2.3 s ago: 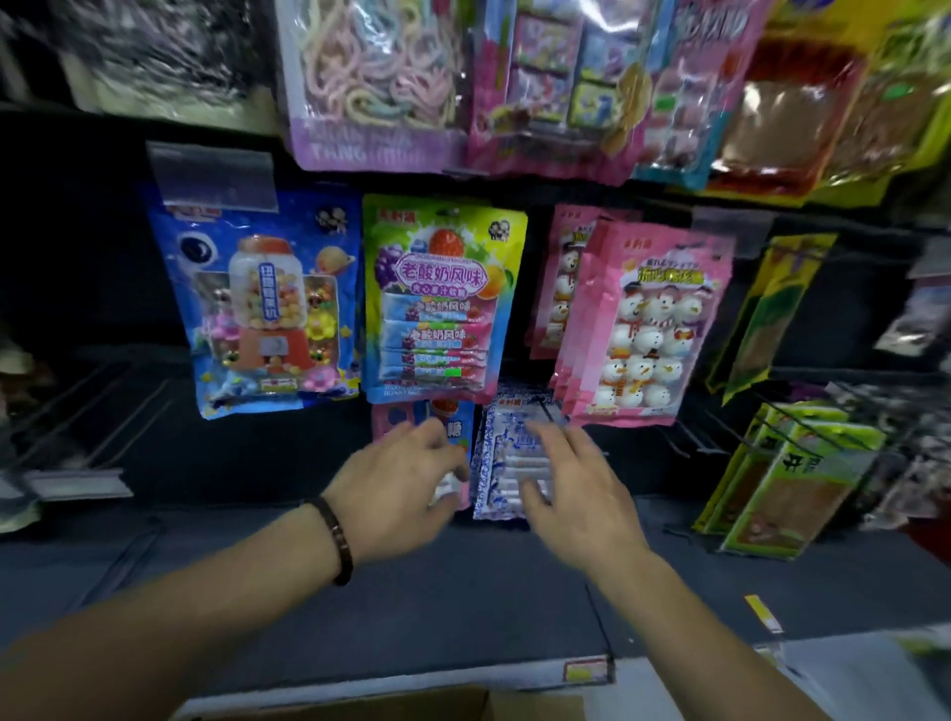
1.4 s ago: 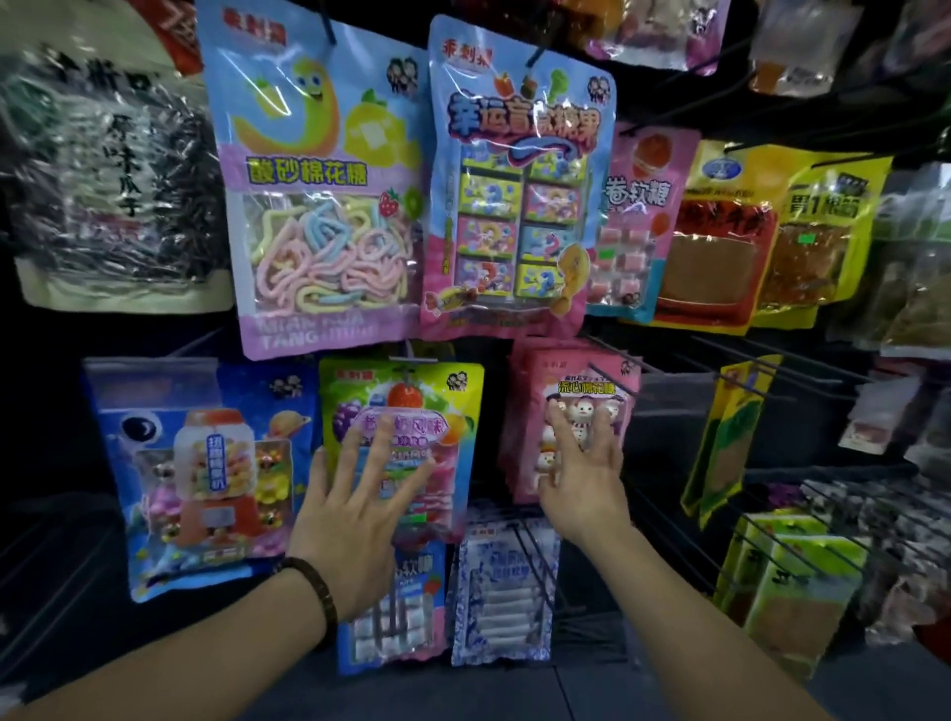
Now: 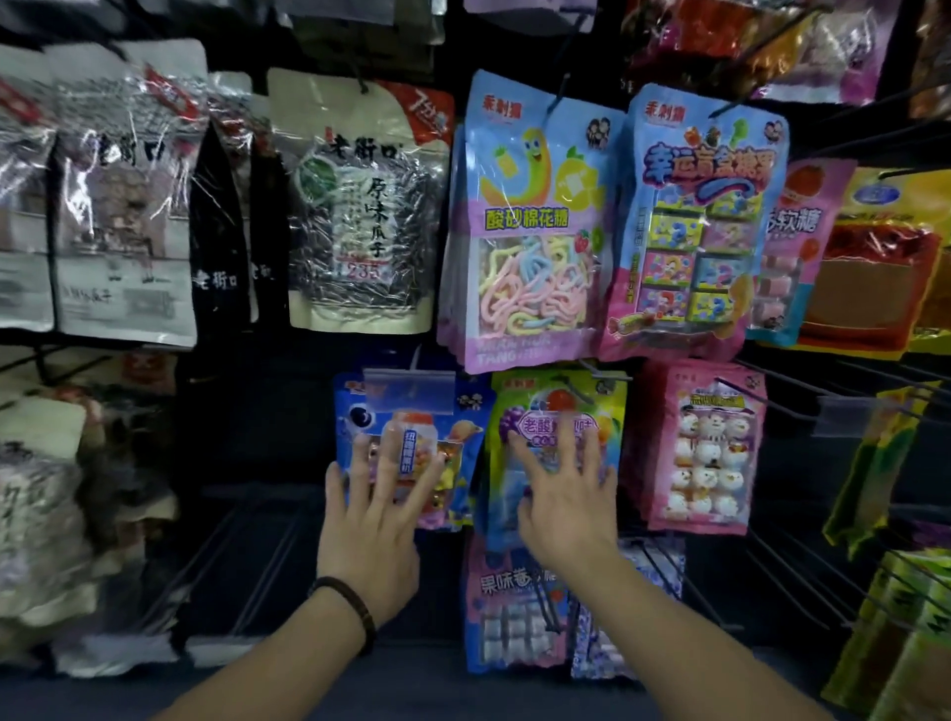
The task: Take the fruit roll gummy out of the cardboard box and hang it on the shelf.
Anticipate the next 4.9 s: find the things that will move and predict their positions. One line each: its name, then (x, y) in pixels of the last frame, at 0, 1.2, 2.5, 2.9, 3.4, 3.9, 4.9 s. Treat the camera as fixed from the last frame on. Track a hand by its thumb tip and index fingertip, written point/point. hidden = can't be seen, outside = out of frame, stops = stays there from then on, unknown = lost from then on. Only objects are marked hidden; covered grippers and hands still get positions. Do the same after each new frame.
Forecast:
green yogurt candy pack: (554, 453) (543, 432) stops
light blue marshmallow rope pack: (538, 226) (538, 226) (538, 226) (533, 243) (517, 247) (518, 254) (504, 266)
blue and pink lucky candy pack: (695, 226) (695, 226) (695, 226) (695, 226) (695, 226) (695, 226) (660, 249)
left hand: (421, 534)/(434, 446) (378, 559)/(403, 457) (413, 522)/(429, 502) (470, 314)/(512, 238) (472, 294)/(500, 213) (496, 284)/(510, 215) (525, 301)/(568, 228)
right hand: (523, 491)/(519, 424) (463, 560)/(436, 468) (465, 481)/(470, 448) (554, 299)/(562, 208) (525, 301)/(531, 192) (515, 272)/(528, 206) (611, 253)/(628, 168)

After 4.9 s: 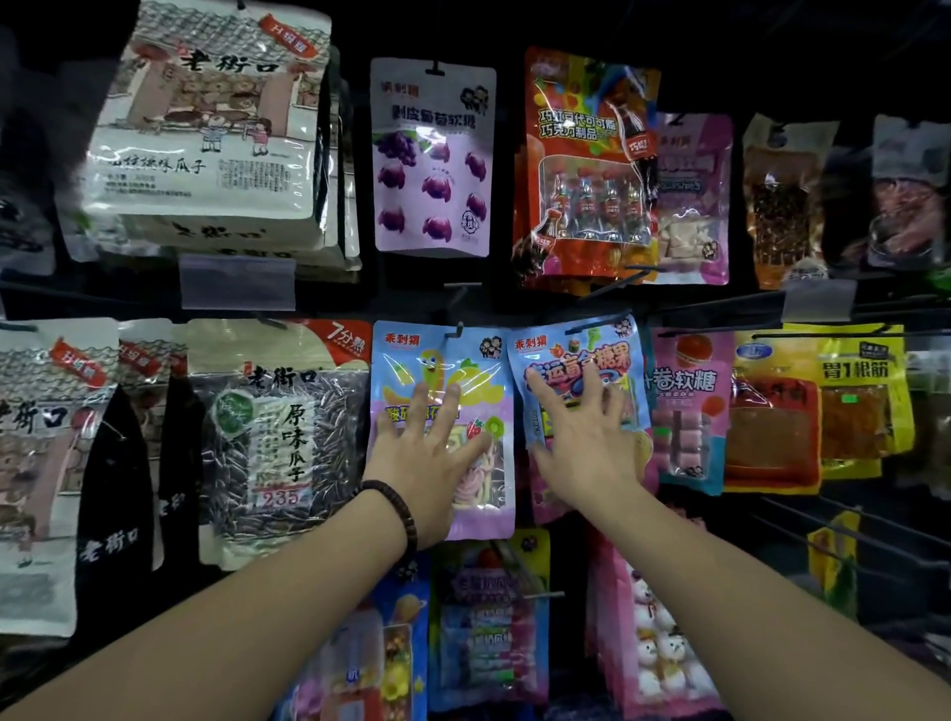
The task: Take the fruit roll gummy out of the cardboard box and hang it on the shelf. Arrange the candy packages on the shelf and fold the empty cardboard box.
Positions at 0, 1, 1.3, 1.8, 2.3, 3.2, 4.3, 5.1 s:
light blue marshmallow rope pack: (443, 428) (457, 466) stops
blue and pink lucky candy pack: (582, 413) (565, 428) stops
left hand: (456, 496)/(489, 421) outside outside unknown
right hand: (533, 438)/(536, 364) (582, 641)/(575, 589) outside unknown

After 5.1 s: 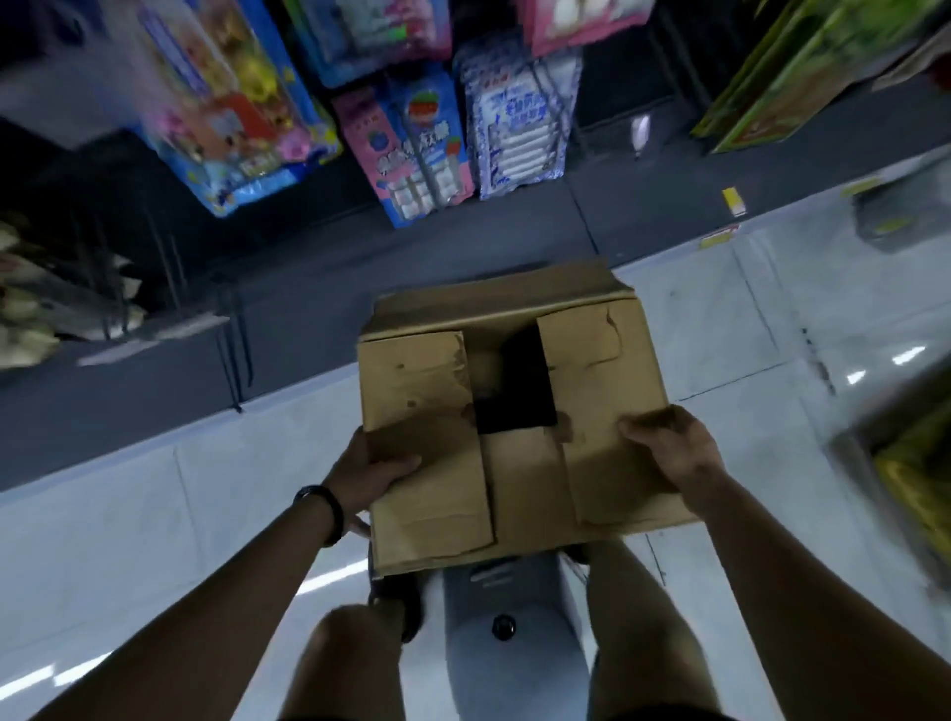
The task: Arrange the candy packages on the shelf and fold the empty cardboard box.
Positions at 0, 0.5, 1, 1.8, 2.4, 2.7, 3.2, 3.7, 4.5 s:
brown cardboard box: (513, 421) (941, 581) hidden hidden hidden hidden hidden hidden hidden
left hand: (423, 455)/(385, 427) (745, 489)/(634, 354) outside unknown
right hand: (618, 419)/(648, 410) outside unknown

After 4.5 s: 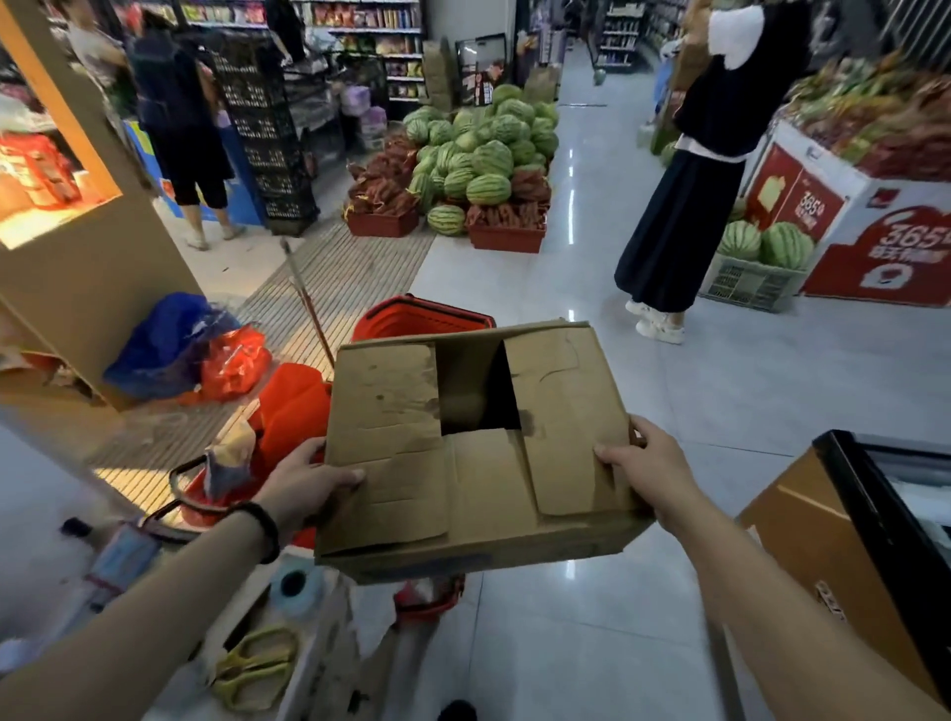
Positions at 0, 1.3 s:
brown cardboard box: (478, 449) (429, 292)
left hand: (367, 475)/(350, 448) (394, 324)/(375, 320)
right hand: (599, 445)/(606, 420) (478, 279)/(479, 273)

